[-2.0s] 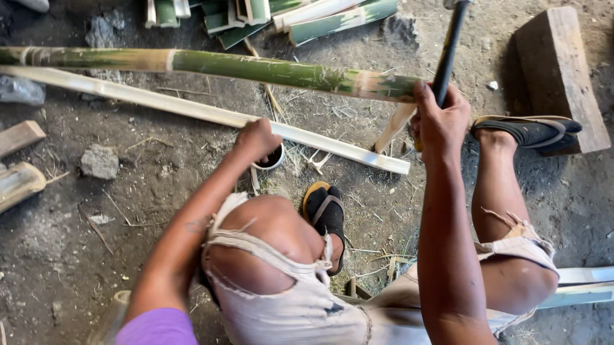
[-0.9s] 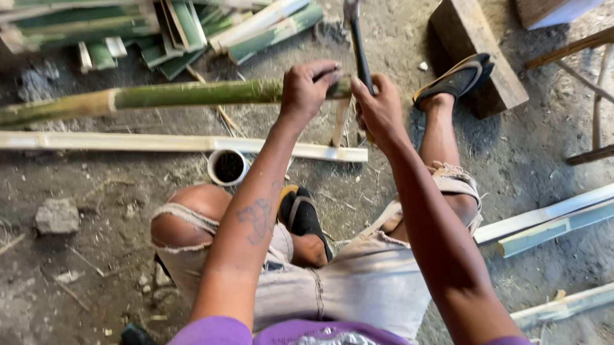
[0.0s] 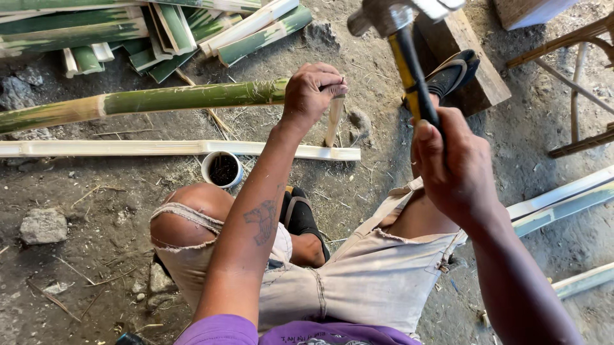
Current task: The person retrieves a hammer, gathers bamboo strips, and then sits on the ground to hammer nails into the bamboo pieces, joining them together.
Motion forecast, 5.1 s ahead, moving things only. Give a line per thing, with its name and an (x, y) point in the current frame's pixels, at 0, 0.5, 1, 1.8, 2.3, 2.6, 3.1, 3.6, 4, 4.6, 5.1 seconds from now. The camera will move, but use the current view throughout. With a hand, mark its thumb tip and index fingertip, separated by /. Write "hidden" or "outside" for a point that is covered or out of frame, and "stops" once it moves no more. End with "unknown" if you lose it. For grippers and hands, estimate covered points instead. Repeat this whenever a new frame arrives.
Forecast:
claw hammer with black and yellow handle: (413, 81) (417, 78) (382, 101) (346, 76) (343, 77) (342, 73) (402, 81) (454, 66) (438, 80) (385, 107) (393, 95)
left hand: (348, 87)/(345, 83) (346, 86)/(344, 84) (341, 80)/(345, 84) (344, 122)/(338, 96) (343, 122)/(336, 92) (341, 116)/(336, 90) (343, 111)/(336, 94) (343, 110)/(338, 91) (339, 108)/(336, 89) (339, 114)/(332, 93) (338, 111)/(334, 96)
right hand: (423, 128)/(423, 133) (414, 122)/(416, 107) (402, 122)/(409, 130) (331, 117)/(342, 100) (331, 118)/(342, 96) (332, 113)/(342, 95) (418, 120)/(408, 128) (445, 122)/(440, 133) (435, 135)/(432, 138) (394, 126)/(401, 140) (401, 131)/(408, 139)

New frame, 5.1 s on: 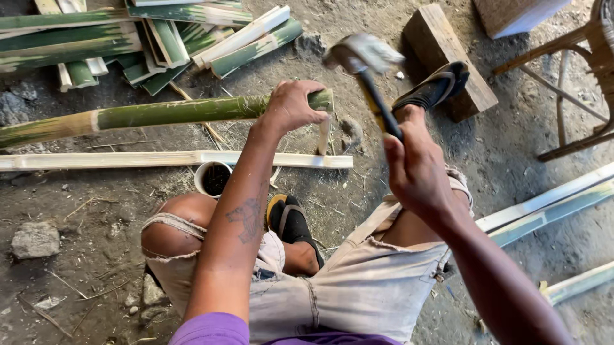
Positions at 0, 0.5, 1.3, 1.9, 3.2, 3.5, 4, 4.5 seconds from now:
claw hammer with black and yellow handle: (377, 103) (364, 112) (318, 108) (318, 109) (397, 86) (381, 82) (427, 65) (425, 70)
left hand: (327, 119)/(323, 105) (325, 121)/(317, 105) (215, 157)/(211, 157) (227, 156)/(221, 162) (334, 99)/(330, 96) (333, 100)/(330, 100) (334, 99)/(333, 101) (341, 126)/(324, 75)
right hand: (385, 138)/(393, 145) (376, 134)/(390, 141) (321, 131)/(332, 139) (327, 137)/(333, 140) (408, 132)/(408, 147) (399, 117)/(405, 136) (421, 119)/(422, 134) (421, 125)/(419, 130)

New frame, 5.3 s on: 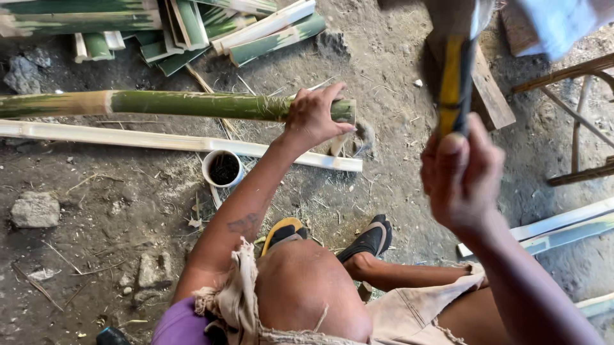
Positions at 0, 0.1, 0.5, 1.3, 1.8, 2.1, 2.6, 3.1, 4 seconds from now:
claw hammer with black and yellow handle: (456, 84) (381, 125) (393, 112) (323, 106) (321, 104) (341, 110) (403, 120) (422, 116) (431, 97)
small metal nail: hidden hidden hidden hidden hidden (270, 100) (342, 87) (347, 96) (354, 98)
left hand: (356, 132)/(345, 84) (354, 132)/(344, 90) (356, 131)/(345, 79) (226, 150)/(229, 155) (226, 151)/(221, 153) (270, 102)/(265, 98) (344, 88)/(341, 91) (352, 98)/(348, 94) (358, 96)/(356, 94)
right hand: (450, 130)/(435, 142) (392, 145)/(411, 158) (402, 135)/(412, 155) (327, 131)/(336, 147) (327, 128)/(334, 146) (343, 130)/(348, 143) (405, 148)/(394, 164) (423, 162)/(413, 170) (436, 149)/(436, 163)

